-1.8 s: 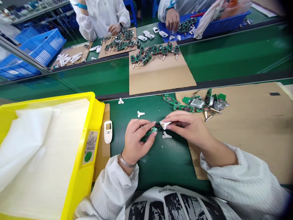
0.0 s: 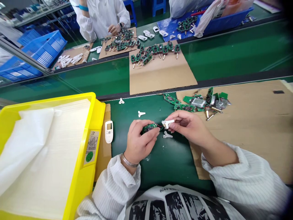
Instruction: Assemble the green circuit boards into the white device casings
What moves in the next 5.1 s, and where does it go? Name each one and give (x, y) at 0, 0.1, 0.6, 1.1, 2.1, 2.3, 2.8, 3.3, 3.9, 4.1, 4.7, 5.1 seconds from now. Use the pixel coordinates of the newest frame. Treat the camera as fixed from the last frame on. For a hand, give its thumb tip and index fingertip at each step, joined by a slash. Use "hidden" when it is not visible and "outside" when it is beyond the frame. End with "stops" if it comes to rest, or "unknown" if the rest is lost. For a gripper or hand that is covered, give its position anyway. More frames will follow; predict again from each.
green circuit board: (149, 128) (149, 128) (150, 128) (149, 130) (150, 130) (152, 131) (152, 128) (154, 133) (154, 130) (155, 131) (158, 122) (168, 114)
white plastic probe tip: (168, 123) (168, 123) (168, 124) (166, 125) (166, 130) (165, 127) (165, 127) (165, 129) (164, 127) (164, 127) (174, 119) (185, 112)
white device casing with window: (109, 131) (109, 131) (109, 131) (109, 131) (109, 131) (109, 131) (109, 131) (109, 131) (109, 131) (109, 131) (115, 128) (142, 130)
left hand: (155, 133)/(159, 130) (154, 133)/(159, 130) (153, 133)/(162, 128) (153, 135)/(162, 130) (155, 136)/(162, 132) (157, 134)/(158, 127) (158, 133)/(159, 130) (162, 136)/(160, 128) (162, 135)/(155, 123) (161, 135)/(154, 123) (116, 133)/(121, 125) (146, 133)/(142, 112)
right hand: (166, 125)/(166, 122) (166, 126)/(167, 122) (167, 126)/(166, 122) (167, 127)/(166, 123) (165, 131)/(165, 128) (165, 129)/(164, 126) (165, 127)/(163, 125) (165, 128)/(163, 128) (162, 130)/(155, 124) (163, 130)/(156, 125) (169, 124)/(164, 117) (178, 116)/(174, 108)

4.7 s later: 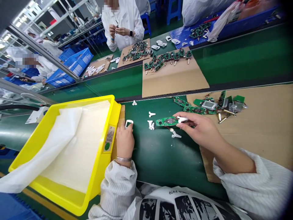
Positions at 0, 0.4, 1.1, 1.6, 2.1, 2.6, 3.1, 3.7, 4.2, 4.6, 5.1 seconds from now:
green circuit board: (167, 122) (176, 114) (173, 140) (167, 136) (166, 134) (162, 132) (160, 133) (158, 134) (160, 130) (162, 131) (163, 131)
white plastic probe tip: (182, 119) (193, 113) (183, 131) (178, 130) (172, 132) (172, 128) (171, 143) (169, 131) (151, 121) stops
white device casing with window: (129, 125) (151, 125) (159, 132) (158, 133) (161, 134) (161, 129) (162, 140) (163, 132) (163, 132) (165, 134) (166, 132)
left hand: (129, 130)/(133, 123) (155, 130)/(153, 112) (157, 126)/(168, 123) (158, 128)/(169, 124) (167, 134)/(172, 128) (168, 136)/(172, 127) (168, 147)/(167, 138) (164, 133)/(169, 128) (151, 123)/(154, 121) (152, 124)/(153, 124) (154, 125)/(154, 125)
right hand: (177, 123)/(173, 117) (186, 116)/(183, 109) (182, 136)/(174, 131) (178, 133)/(170, 128) (173, 133)/(165, 129) (172, 131)/(166, 120) (167, 145)/(166, 138) (170, 132)/(170, 136) (159, 138)/(158, 135) (162, 136)/(164, 139) (163, 137)/(160, 135)

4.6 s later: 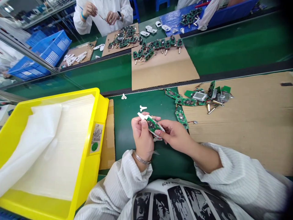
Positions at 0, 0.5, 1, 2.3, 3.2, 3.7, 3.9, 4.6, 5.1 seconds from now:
white plastic probe tip: (143, 116) (144, 116) (144, 116) (142, 112) (149, 115) (152, 115) (151, 115) (152, 116) (156, 116)
white device casing with window: (157, 129) (158, 127) (156, 131) (148, 126) (155, 129) (157, 130) (157, 129) (158, 131) (159, 133)
small translucent screen film: hidden hidden hidden (162, 123) (157, 121) (156, 126) (155, 125) (157, 127) (156, 128)
left hand: (143, 119)/(145, 119) (146, 120)/(145, 120) (144, 119)/(146, 118) (146, 118)/(147, 112) (153, 122)/(154, 116) (152, 121)/(156, 117) (152, 122)/(155, 116) (154, 123)/(157, 120) (158, 125)/(162, 122)
right hand: (154, 131)/(156, 134) (155, 131)/(152, 130) (157, 127)/(158, 135) (163, 120)/(165, 120) (160, 121)/(163, 130) (159, 122)/(160, 126) (159, 122)/(161, 128) (158, 124)/(160, 122) (155, 127)/(156, 122)

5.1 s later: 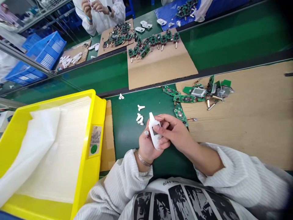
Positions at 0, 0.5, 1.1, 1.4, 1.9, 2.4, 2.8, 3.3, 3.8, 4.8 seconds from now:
green circuit board: hidden hidden (126, 89) (119, 73) (94, 77) stops
white plastic probe tip: (152, 117) (151, 116) (119, 77) (118, 67) (95, 69) stops
white device casing with window: (156, 134) (155, 133) (127, 90) (119, 74) (94, 78) stops
green circuit board: (170, 91) (170, 91) (170, 91) (170, 91) (177, 97) (164, 113) (155, 119) (158, 124) stops
left hand: (156, 125)/(160, 121) (155, 126)/(160, 122) (123, 83)/(125, 84) (120, 73)/(116, 75) (165, 95)/(172, 88) (148, 111)/(156, 104) (153, 123)/(154, 109) (153, 127)/(159, 114) (154, 125)/(160, 115) (159, 128)/(161, 120)
right hand: (152, 128)/(154, 122) (156, 135)/(155, 125) (175, 108)/(173, 106) (189, 97)/(186, 97) (186, 100)/(181, 101) (163, 118)/(163, 109) (160, 121)/(161, 113) (163, 121)/(163, 118) (165, 120)/(167, 124) (165, 121)/(165, 125)

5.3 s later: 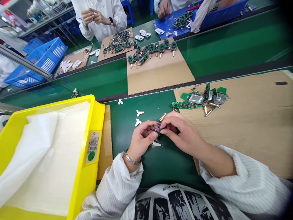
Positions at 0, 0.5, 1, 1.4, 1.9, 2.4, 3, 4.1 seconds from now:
green circuit board: (157, 130) (157, 132) (156, 130) (158, 132) (159, 137) (145, 122) (126, 119) (153, 130)
white plastic probe tip: (140, 113) (140, 113) (140, 113) (140, 113) (140, 113) (140, 113) (140, 113) (166, 124)
left hand: (158, 134)/(158, 124) (158, 135)/(161, 126) (159, 135)/(159, 125) (155, 132)/(160, 125) (157, 130)/(162, 128) (139, 116)/(142, 116) (121, 116)/(124, 114) (159, 133)/(158, 123)
right hand: (161, 128)/(162, 129) (165, 129)/(164, 134) (163, 128)/(163, 134) (161, 131)/(161, 131) (163, 129)/(161, 133) (164, 130)/(165, 134) (149, 121)/(146, 120) (165, 125)/(162, 125)

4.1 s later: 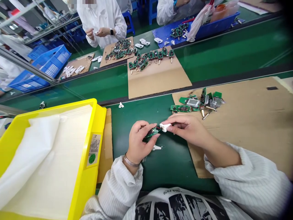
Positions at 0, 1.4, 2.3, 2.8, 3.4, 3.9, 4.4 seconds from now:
green circuit board: (152, 132) (156, 132) (154, 132) (165, 115) (181, 102) (178, 105) (174, 107)
white plastic probe tip: (165, 126) (165, 129) (162, 128) (181, 114) (200, 103) (198, 105) (193, 108)
green circuit board: hidden hidden hidden (180, 128) (180, 128) (159, 125) (157, 127)
left hand: (158, 135)/(157, 125) (160, 135)/(159, 127) (164, 137)/(155, 129) (136, 121)/(132, 118) (166, 130)/(169, 124) (162, 133)/(162, 132) (157, 132)/(156, 125)
right hand: (164, 127)/(162, 127) (166, 127)/(163, 127) (163, 130)/(155, 127) (177, 117)/(172, 111) (190, 105)/(188, 99) (189, 108)/(186, 100) (185, 111)/(182, 103)

